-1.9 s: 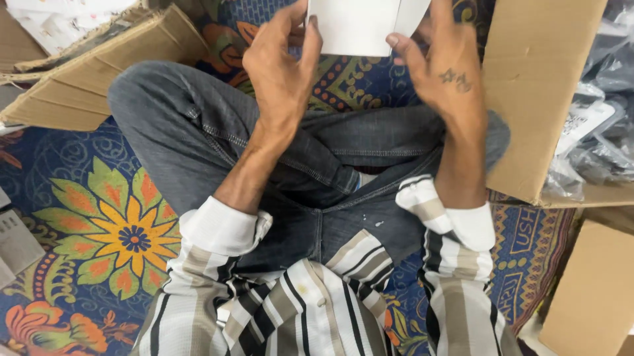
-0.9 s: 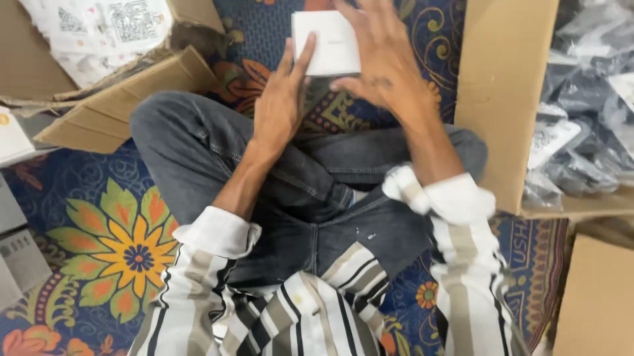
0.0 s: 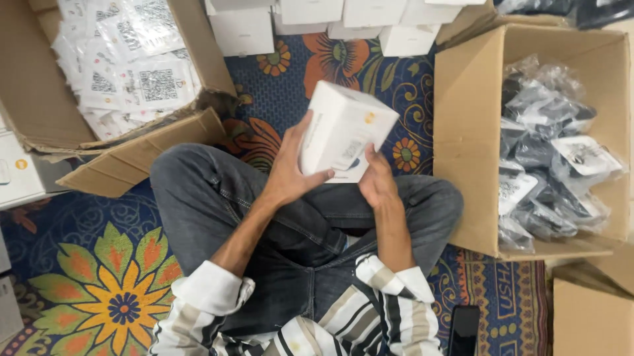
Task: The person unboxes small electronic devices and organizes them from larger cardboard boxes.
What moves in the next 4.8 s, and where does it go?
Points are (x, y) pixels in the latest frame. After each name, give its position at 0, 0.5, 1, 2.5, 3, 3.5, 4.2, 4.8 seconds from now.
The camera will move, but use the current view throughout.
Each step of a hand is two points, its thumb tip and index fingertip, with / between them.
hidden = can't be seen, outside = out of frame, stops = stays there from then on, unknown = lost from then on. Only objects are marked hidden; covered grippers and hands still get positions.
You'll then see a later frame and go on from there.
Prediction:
closed white product box: (345, 132) (325, 194) (334, 157) hidden hidden hidden hidden hidden
white product box with flap lid: (22, 172) (22, 172) (22, 172) (22, 172) (22, 172) (22, 172) outside (88, 254)
left hand: (331, 174)/(307, 113) (293, 173)/(303, 169) (331, 158)/(301, 140) unknown
right hand: (372, 146)/(357, 135) (356, 196)/(324, 190) (344, 201)/(356, 178) unknown

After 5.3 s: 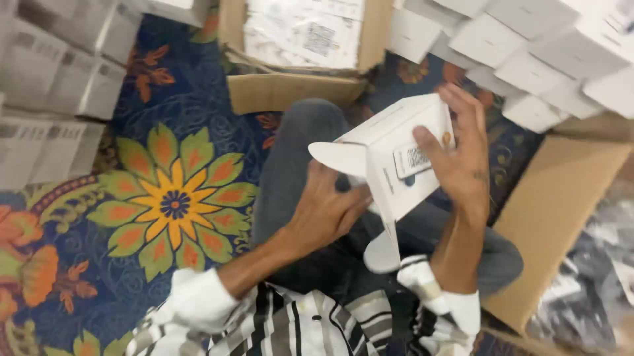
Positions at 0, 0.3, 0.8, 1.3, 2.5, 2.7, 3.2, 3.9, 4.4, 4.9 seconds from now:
white product box with flap lid: (401, 158) (436, 179) (460, 174) (461, 171) (444, 162) (454, 165) (446, 170) stops
QR device in plastic bag: hidden (560, 289) (560, 289) (560, 289) (560, 289) (560, 289) (568, 295) (575, 298) outside (394, 238)
left hand: (365, 203)/(372, 184) (445, 182)/(425, 145) (436, 185)/(438, 155) (431, 182)/(429, 162) (428, 185)/(446, 157) (458, 198)/(479, 179) (540, 261)/(548, 255) (557, 269)/(580, 263) (584, 261)/(587, 249) (391, 260)/(393, 246)
right hand: (413, 131)/(438, 94) (452, 157)/(459, 139) (510, 197)/(511, 190) (547, 167)/(568, 157) (455, 184)/(474, 168) (556, 259)/(587, 259) (538, 276)/(567, 273) (547, 277)/(558, 263) outside (481, 240)/(459, 217)

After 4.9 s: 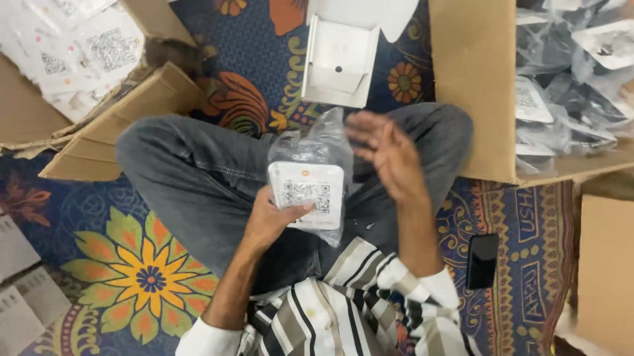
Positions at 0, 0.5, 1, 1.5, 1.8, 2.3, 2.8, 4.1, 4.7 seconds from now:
white product box with flap lid: (339, 63) (339, 63) (339, 63) (339, 63) (339, 63) (339, 63) (339, 63) (337, 59) (314, 73)
QR device in plastic bag: (308, 188) (329, 169) (332, 160) (347, 163) (357, 168) (347, 150) (331, 162) (339, 48) (310, 69)
left hand: (315, 212)/(317, 193) (319, 191)/(318, 162) (315, 143)/(295, 143) (347, 175)/(349, 165) (348, 191)/(352, 176) (334, 169)/(327, 120) (327, 176)/(316, 149) (319, 51)/(308, 38) (258, 88)/(233, 52)
right hand: (384, 133)/(359, 120) (341, 191)/(338, 161) (365, 157)/(383, 156) (378, 185)/(407, 154) (383, 188)/(421, 141) (372, 146)/(374, 140) (355, 178)/(352, 156) (350, 61)/(361, 47) (286, 82)/(288, 56)

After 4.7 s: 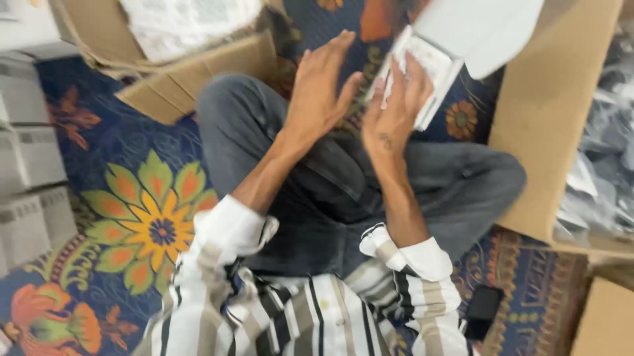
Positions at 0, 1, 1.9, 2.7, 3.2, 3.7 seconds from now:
white product box with flap lid: (416, 77) (370, 29) (435, 79) (427, 83) (421, 88) (419, 93)
QR device in plastic bag: (416, 71) (373, 32) hidden hidden hidden hidden
QR code card packet: hidden outside (443, 78) (432, 85) stops
left hand: (356, 75)/(348, 34) outside (390, 123)/(372, 106) (405, 58)/(388, 19) (392, 95)/(402, 45) (390, 98)/(404, 52)
right hand: (385, 78)/(397, 54) outside (420, 91)/(439, 64) (513, 70)/(517, 59) (451, 108)/(485, 52) (445, 122)/(477, 68)

